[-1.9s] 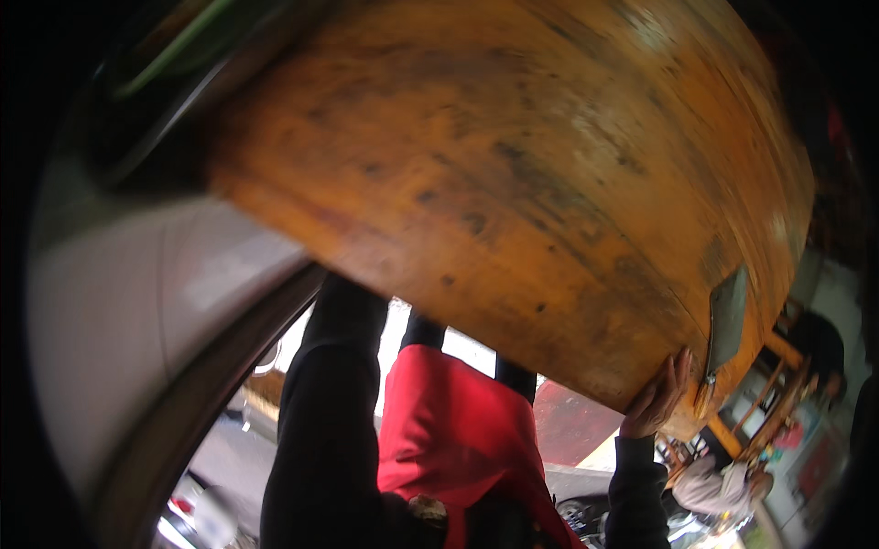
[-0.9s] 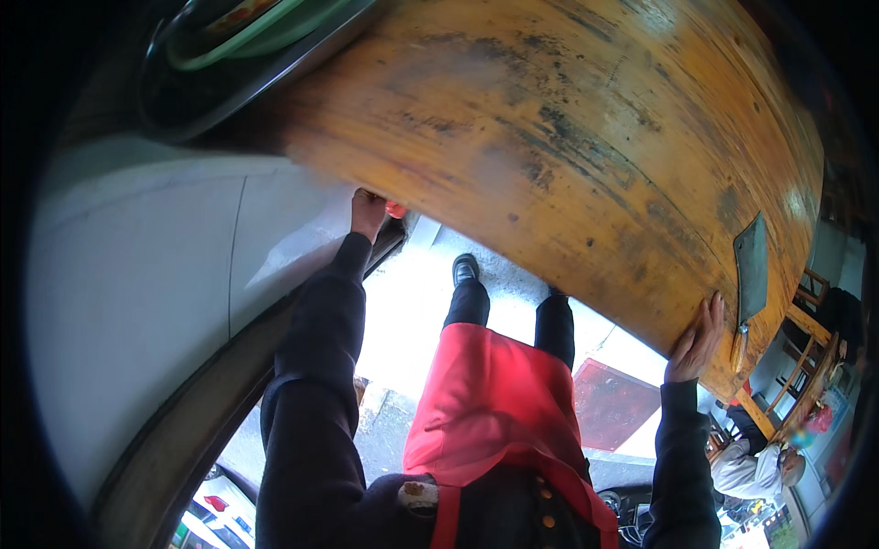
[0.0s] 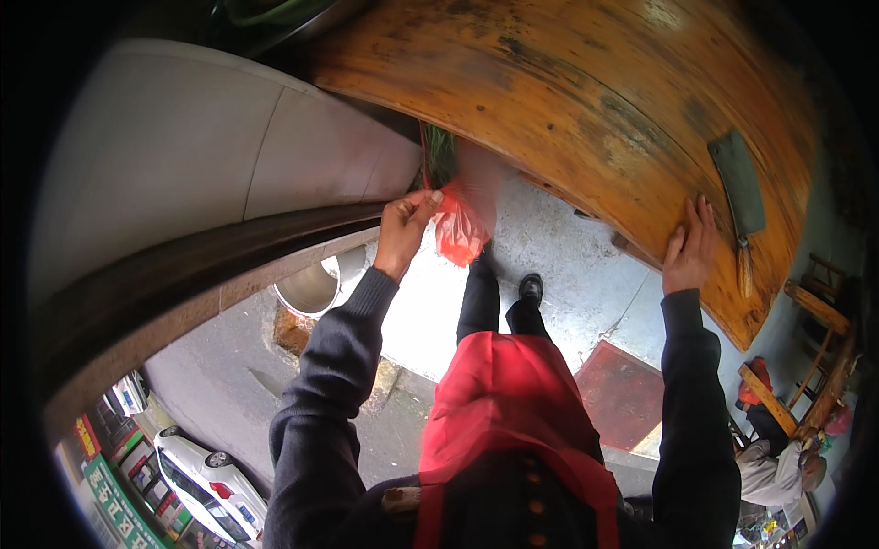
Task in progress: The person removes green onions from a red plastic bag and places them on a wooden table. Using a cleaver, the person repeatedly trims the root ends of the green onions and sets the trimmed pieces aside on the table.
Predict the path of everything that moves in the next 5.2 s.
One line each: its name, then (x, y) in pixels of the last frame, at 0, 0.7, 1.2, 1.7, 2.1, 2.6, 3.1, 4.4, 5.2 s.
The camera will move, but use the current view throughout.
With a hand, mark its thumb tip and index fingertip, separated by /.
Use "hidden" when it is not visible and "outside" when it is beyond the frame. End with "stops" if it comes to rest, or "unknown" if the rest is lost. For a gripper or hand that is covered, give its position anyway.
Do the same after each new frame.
red plastic bag: (459, 226) (470, 371) outside hidden (834, 276) (863, 352) (843, 363) (775, 293) (689, 191)
large bundle of green onions: (438, 154) (409, 349) outside hidden (749, 360) (755, 442) (683, 282) (571, 237) (567, 249)
left hand: (438, 198)/(446, 205) (461, 466)/(457, 474) unknown
right hand: (685, 226)/(692, 204) (498, 389)/(515, 359) (729, 421)/(741, 386) unknown

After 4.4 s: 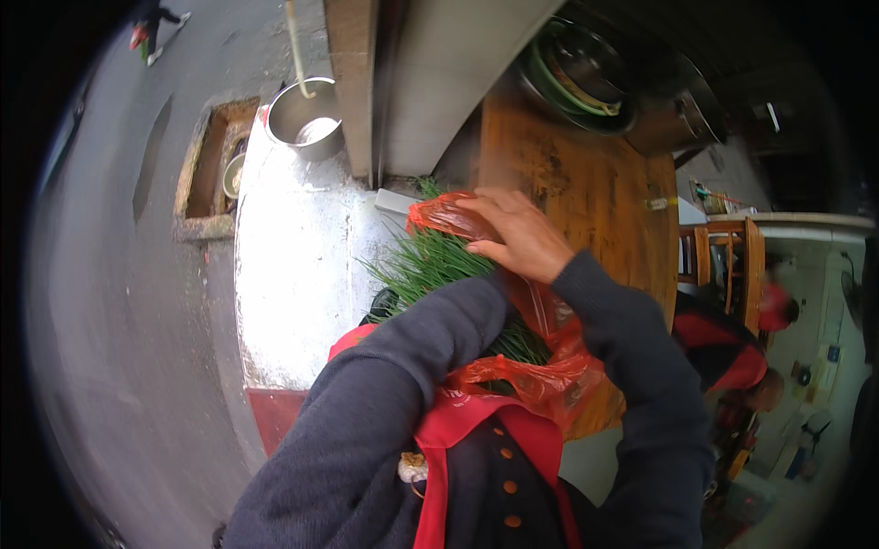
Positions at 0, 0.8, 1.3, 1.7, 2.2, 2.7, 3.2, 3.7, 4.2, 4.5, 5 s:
red plastic bag: (547, 329) (520, 277) (552, 295) (560, 296) (541, 318) (559, 338) (564, 355) (564, 385) (603, 425) (607, 420) (649, 475)
cleaver with wooden handle: (547, 374) (547, 374) (547, 374) (547, 374) (547, 374) (547, 374) (547, 374) (547, 374) (547, 374) (521, 391) (545, 427)
large bundle of green onions: (446, 281) (438, 269) (470, 262) (467, 260) (450, 254) (471, 260) (482, 262) (537, 333) (617, 405) hidden hidden
left hand: (564, 270)/(563, 271) (563, 268)/(574, 274) (567, 254)/(572, 256) (546, 253)/(547, 233) (547, 265)/(535, 252) (540, 277)/(512, 263) (535, 257)/(534, 241) (520, 356)/(523, 341) (626, 353)/(628, 354) (647, 347)/(648, 351) (669, 406)/(670, 405)
right hand: (473, 248)/(468, 202) (421, 205)/(431, 201) (484, 152)/(488, 167) (464, 200)/(467, 185) (431, 180)/(443, 187) (577, 238)/(583, 242) (577, 414)/(585, 411) (545, 412)/(549, 414) (595, 397)/(591, 398) (502, 400)/(511, 404) (507, 450)/(517, 450)

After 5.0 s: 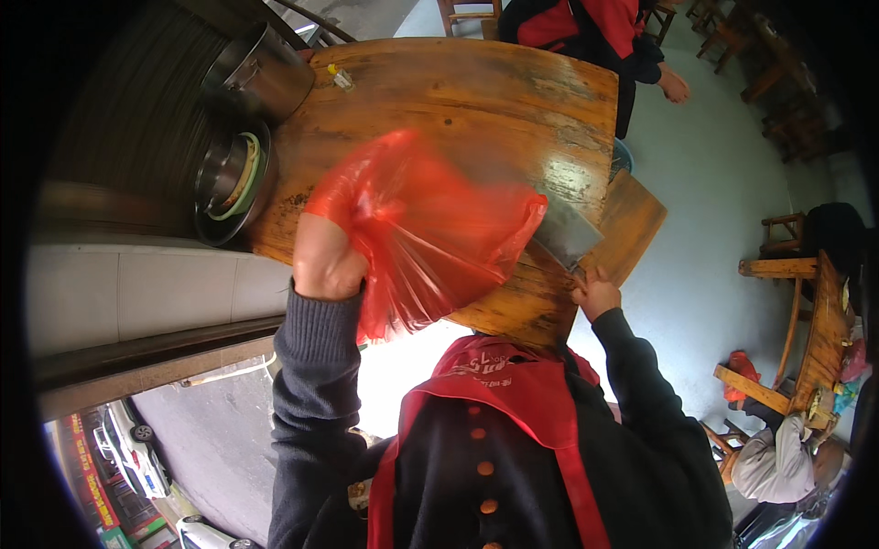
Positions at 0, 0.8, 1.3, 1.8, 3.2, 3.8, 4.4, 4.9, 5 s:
red plastic bag: (419, 233) (555, 211) (524, 357) (524, 357) (524, 357) (524, 357) (526, 261) (490, 259) (489, 256)
cleaver with wooden handle: (564, 236) (527, 147) stops
large bundle of green onions: hidden (444, 287) (408, 323) (408, 323) (408, 323) (408, 323) (408, 323) (425, 252) (437, 245)
left hand: (363, 174)/(384, 156) (562, 238)/(558, 225) (211, 249)/(210, 245) (170, 387)/(171, 383) (696, 369)/(727, 359) (378, 276)/(383, 259) (480, 235)/(480, 222) (446, 149)/(446, 143) (444, 163)/(440, 162)
right hand: (572, 293)/(581, 279) (562, 185)/(562, 169) (465, 340)/(438, 319) outside (368, 46)/(357, 54) (585, 145)/(584, 147) (442, 164)/(442, 164) (454, 129)/(450, 131) (469, 153)/(469, 142)

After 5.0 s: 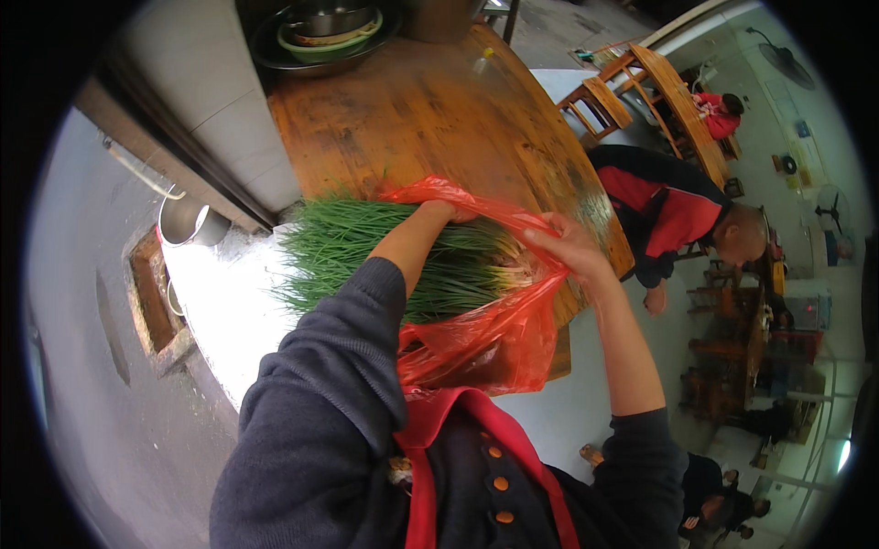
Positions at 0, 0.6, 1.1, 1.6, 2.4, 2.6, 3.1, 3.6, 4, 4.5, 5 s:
red plastic bag: (494, 329) (488, 356) (500, 363) (488, 364) (530, 363) (538, 377) (537, 362) (480, 368) (495, 378) (523, 347) (523, 347)
large bundle of green onions: (419, 261) (412, 314) (410, 303) (400, 305) (424, 305) stops
left hand: (483, 209)/(477, 202) (460, 280)/(434, 271) (451, 249)/(425, 246) (466, 245)/(441, 240) (508, 350)/(510, 332) (525, 350)/(526, 344) (509, 375)/(514, 360) (464, 323)/(464, 294) (466, 277)/(465, 247) (468, 294)/(462, 273) (470, 233)/(461, 212)
right hand: (530, 236)/(530, 225) (530, 282)/(528, 283) (516, 274)/(522, 251) (501, 310)/(496, 308) (518, 355)/(510, 350) (524, 328)/(510, 327) (516, 330)/(526, 314) (509, 326)/(503, 322) (513, 336)/(509, 331) (524, 290)/(537, 275) (550, 285)/(557, 275)

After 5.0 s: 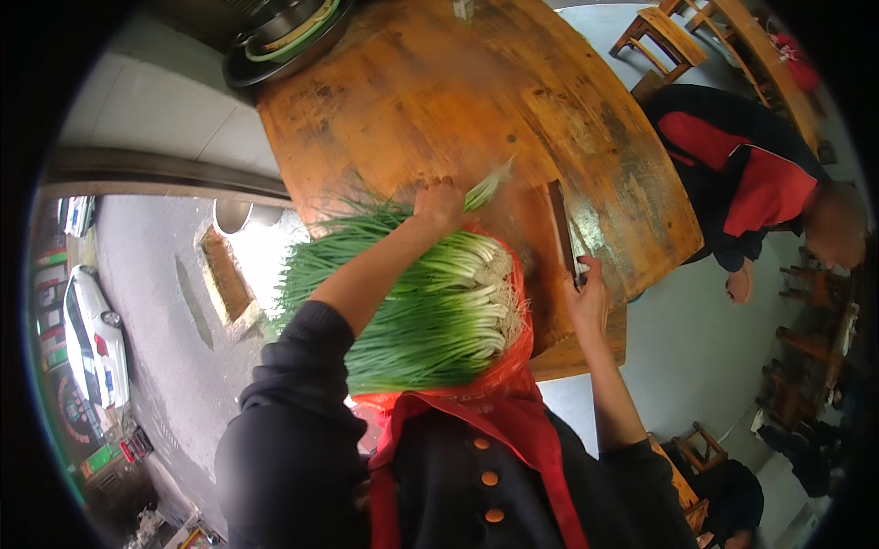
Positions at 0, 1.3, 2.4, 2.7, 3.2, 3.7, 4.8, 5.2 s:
cleaver with wooden handle: (563, 231) (513, 187) (500, 185) (499, 185) (506, 185) (508, 172) (488, 186) (490, 187)
small bunch of green onions: (437, 210) (429, 205) (317, 99) (324, 122) stops
small bunch of green onions: hidden hidden hidden hidden (406, 246) (416, 206) (328, 113) (326, 114)
left hand: (467, 213)/(456, 187) (467, 202)/(453, 210) (359, 95)/(348, 80) (370, 119)/(350, 90) (445, 255)/(442, 239) (455, 191)/(453, 201) (360, 94)/(358, 90) (382, 88)/(381, 75)
right hand: (569, 277)/(580, 264) (531, 227)/(543, 214) (518, 230)/(532, 215) (518, 230)/(528, 226) (521, 225)/(533, 211) (525, 217)/(538, 202) (508, 226)/(521, 214) (509, 229)/(524, 216)

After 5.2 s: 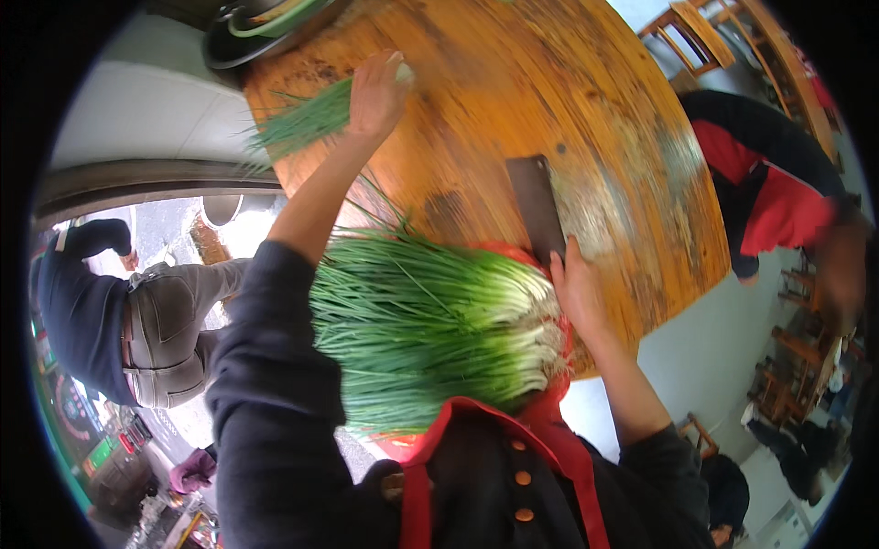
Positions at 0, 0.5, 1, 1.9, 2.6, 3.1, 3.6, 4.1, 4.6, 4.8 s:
cleaver with wooden handle: (537, 209) (536, 204) (550, 208) (560, 217) (579, 204) (528, 151) (525, 150) (511, 149) (517, 155) (519, 156)
small bunch of green onions: hidden (468, 275) (454, 221) (464, 225) (440, 200) (441, 195) (440, 192) (445, 193) (329, 83) (341, 88)
left hand: (405, 73)/(404, 57) (513, 301)/(529, 278) (496, 179)/(484, 181) (510, 198)/(505, 204) (492, 193)/(475, 180) (496, 193)/(484, 197) (496, 193)/(486, 192) (495, 197)/(490, 184) (378, 71)/(370, 55) (399, 81)/(374, 58)
right hand: (553, 256)/(568, 239) (553, 246)/(565, 229) (564, 249)/(575, 233) (572, 259)/(571, 252) (599, 251)/(611, 232) (558, 191)/(565, 178) (554, 187)/(559, 175) (536, 191)/(543, 179) (541, 195)/(550, 185) (542, 196)/(550, 182)

